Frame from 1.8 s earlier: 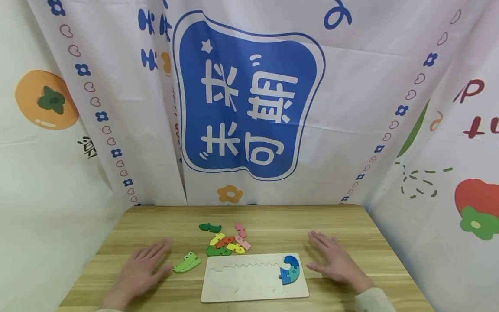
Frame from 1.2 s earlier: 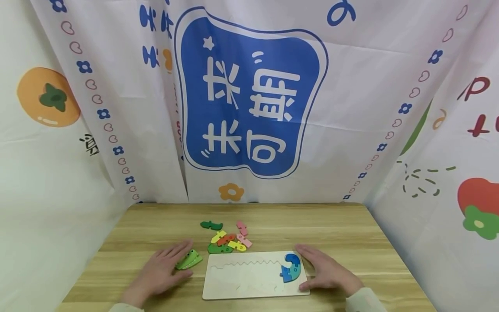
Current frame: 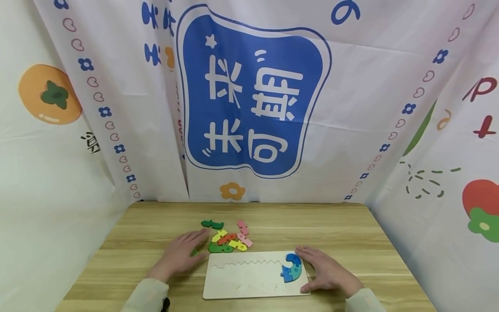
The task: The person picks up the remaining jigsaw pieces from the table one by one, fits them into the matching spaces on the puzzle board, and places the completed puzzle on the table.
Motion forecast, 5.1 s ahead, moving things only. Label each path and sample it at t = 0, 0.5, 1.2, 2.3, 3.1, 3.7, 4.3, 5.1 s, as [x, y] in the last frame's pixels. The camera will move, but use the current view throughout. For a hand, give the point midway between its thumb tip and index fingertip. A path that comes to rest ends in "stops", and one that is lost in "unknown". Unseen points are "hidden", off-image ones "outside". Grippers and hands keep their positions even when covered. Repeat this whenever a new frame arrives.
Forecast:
dark green puzzle piece: [213, 224] [213, 224] [214, 226] [213, 228] [225, 224] [216, 231] [219, 232] [214, 228]
left hand: [203, 239] [206, 229] [205, 226] [205, 227] [212, 220] [209, 221] [214, 224] [212, 218]

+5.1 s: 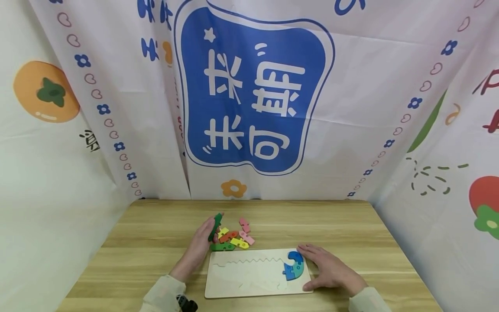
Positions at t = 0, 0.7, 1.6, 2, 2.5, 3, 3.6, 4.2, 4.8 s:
dark green puzzle piece: [215, 227] [217, 223] [223, 225] [222, 227] [225, 237] [228, 244] [232, 247] [232, 247] [238, 252]
left hand: [213, 216] [213, 222] [219, 224] [219, 224] [224, 232] [229, 242] [232, 244] [232, 245] [235, 249]

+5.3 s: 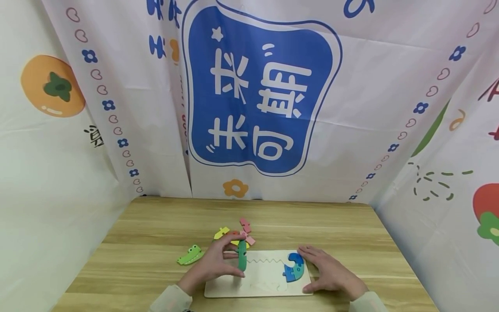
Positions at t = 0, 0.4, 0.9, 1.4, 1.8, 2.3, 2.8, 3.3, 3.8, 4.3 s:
dark green puzzle piece: [242, 256] [244, 258] [252, 259] [264, 265] [271, 270] [277, 273] stops
left hand: [239, 253] [240, 255] [250, 257] [263, 264] [270, 269] [276, 273] [280, 273] [281, 275] [281, 275] [272, 273]

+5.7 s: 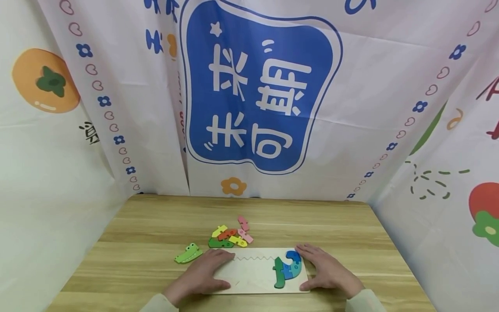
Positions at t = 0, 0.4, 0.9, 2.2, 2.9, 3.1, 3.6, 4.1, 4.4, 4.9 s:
left hand: [227, 270] [229, 268] [228, 251] [223, 233] [229, 229] [232, 226] [240, 222] [241, 225] [245, 221] [248, 220]

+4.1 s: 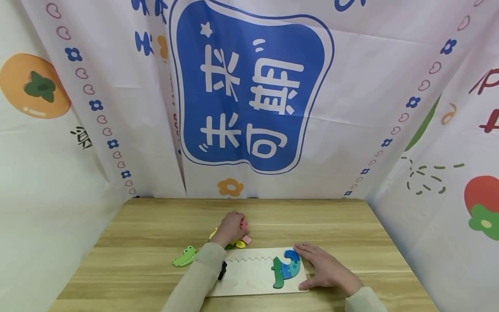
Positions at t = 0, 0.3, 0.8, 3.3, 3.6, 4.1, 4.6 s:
pink puzzle piece: [243, 224] [246, 222] [246, 218] [242, 233] [242, 234] [242, 239] [243, 242]
left hand: [239, 226] [243, 222] [245, 221] [237, 231] [237, 232] [237, 236] [237, 240]

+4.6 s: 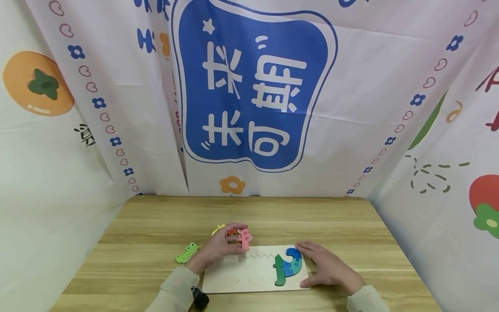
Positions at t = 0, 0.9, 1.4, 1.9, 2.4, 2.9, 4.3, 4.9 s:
pink puzzle piece: [245, 240] [255, 254] [268, 266] [272, 267] stops
left hand: [239, 238] [251, 251] [263, 264] [269, 266] [269, 264] [268, 265] [255, 244] [240, 230]

